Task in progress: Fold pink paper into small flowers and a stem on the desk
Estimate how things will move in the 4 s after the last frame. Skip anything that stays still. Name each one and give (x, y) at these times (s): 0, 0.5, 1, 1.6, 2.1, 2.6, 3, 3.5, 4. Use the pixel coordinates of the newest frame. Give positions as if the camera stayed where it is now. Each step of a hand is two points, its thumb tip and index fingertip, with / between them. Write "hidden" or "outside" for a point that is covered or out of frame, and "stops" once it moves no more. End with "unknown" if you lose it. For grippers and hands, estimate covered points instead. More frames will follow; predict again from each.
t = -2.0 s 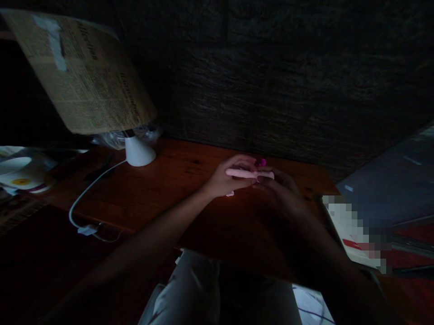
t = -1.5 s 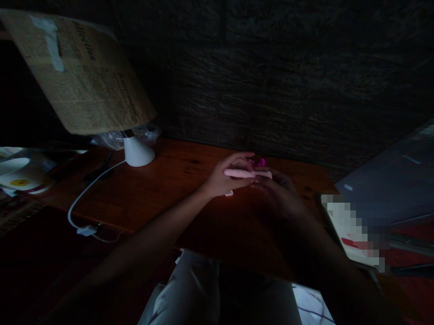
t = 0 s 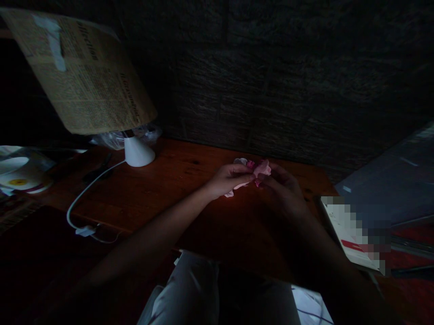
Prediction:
rolled pink paper stem with flared end: (255, 176) (251, 177) (251, 177) (249, 172) (253, 176) (255, 176) (262, 171) stops
left hand: (256, 178)/(257, 177) (254, 168)/(256, 174) (255, 172)/(257, 173) (253, 166)/(259, 172) (259, 171)/(259, 176) (259, 171)/(261, 183) (262, 181)/(262, 174) stops

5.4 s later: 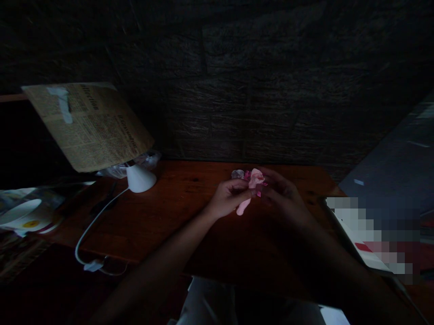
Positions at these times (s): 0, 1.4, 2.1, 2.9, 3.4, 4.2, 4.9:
rolled pink paper stem with flared end: (251, 190) (251, 182) (251, 182) (250, 187) (252, 186) (251, 189) (250, 201)
left hand: (259, 191)/(255, 194) (254, 186)/(255, 186) (253, 184)/(254, 184) (253, 183)/(255, 184) (254, 183)/(255, 187) (251, 181)/(254, 180) (235, 207)/(233, 203)
right hand: (257, 186)/(254, 171) (257, 184)/(254, 184) (258, 182)/(254, 183) (256, 183)/(253, 181) (254, 185)/(254, 182) (256, 185)/(258, 171) (253, 209)/(243, 193)

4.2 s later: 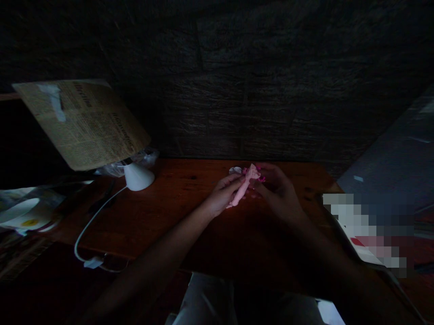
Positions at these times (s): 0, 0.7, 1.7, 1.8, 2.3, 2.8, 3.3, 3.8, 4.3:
rolled pink paper stem with flared end: (245, 185) (240, 194) (238, 204) stops
small pink paper piece: hidden (227, 205) (246, 184) (247, 183) (248, 187) (248, 187) (246, 188) (248, 187) (247, 184)
left hand: (248, 178)/(251, 177) (232, 204)/(230, 200) (245, 186)/(243, 181) (245, 186)/(245, 181) (244, 182)/(243, 187) (247, 189)/(248, 185) (249, 195)/(249, 188) (247, 185)/(247, 196) (245, 182)/(242, 194)
right hand: (252, 181)/(254, 168) (249, 205)/(239, 190) (243, 189)/(240, 194) (244, 187)/(243, 198) (245, 187)/(244, 195) (250, 189)/(245, 195) (245, 187)/(247, 196) (248, 181)/(243, 191) (249, 183)/(243, 184)

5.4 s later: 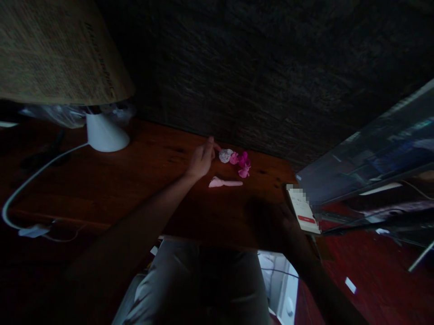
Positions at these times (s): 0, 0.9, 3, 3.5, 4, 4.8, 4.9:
small pink paper piece: (217, 147) (197, 137) (200, 135) stops
left hand: (211, 136)/(219, 152) (188, 128)/(201, 141) (191, 127)/(203, 137) (190, 127)/(202, 138) unknown

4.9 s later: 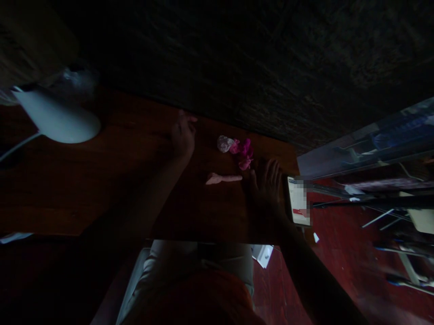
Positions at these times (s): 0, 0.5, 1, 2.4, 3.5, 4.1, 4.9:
small pink paper piece: (192, 118) (190, 118) (192, 118) (193, 119) (201, 119) (200, 119) (206, 122)
left hand: (176, 103)/(195, 121) (177, 106)/(195, 121) (182, 104)/(195, 121) (184, 103)/(197, 122) (198, 108)/(201, 123) (196, 110)/(200, 123) (207, 117)/(208, 128)
right hand: (253, 179)/(253, 162) (250, 187)/(257, 168) (269, 206)/(260, 194) (280, 145)/(278, 162) (278, 131)/(276, 130) (282, 127)/(275, 124) (264, 136)/(260, 150)

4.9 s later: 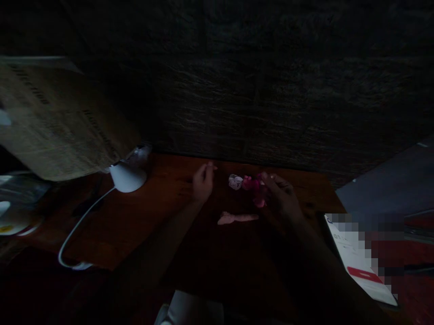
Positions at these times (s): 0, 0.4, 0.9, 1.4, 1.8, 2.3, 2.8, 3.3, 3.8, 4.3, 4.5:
small pink paper piece: (214, 168) (238, 186) (238, 194) (236, 195) (236, 197) (236, 189) (236, 190) (235, 190) (235, 189) (239, 188) (238, 189)
left hand: (214, 164)/(218, 172) (241, 194)/(241, 182) (241, 199)/(244, 189) (241, 199)/(244, 190) (240, 200)/(243, 198) (238, 188)/(235, 196) (243, 195)/(241, 197) (239, 195)/(241, 197) (242, 194)/(239, 198) (238, 185)/(239, 192) (238, 186)/(239, 191)
right hand: (261, 175)/(265, 187) (243, 193)/(241, 191) (239, 196)/(234, 195) (238, 194)/(235, 198) (240, 194)/(237, 198) (237, 189)/(231, 199) (241, 192)/(238, 195) (238, 190)/(237, 204) (242, 190)/(234, 191) (243, 188)/(237, 184) (240, 192)/(235, 185)

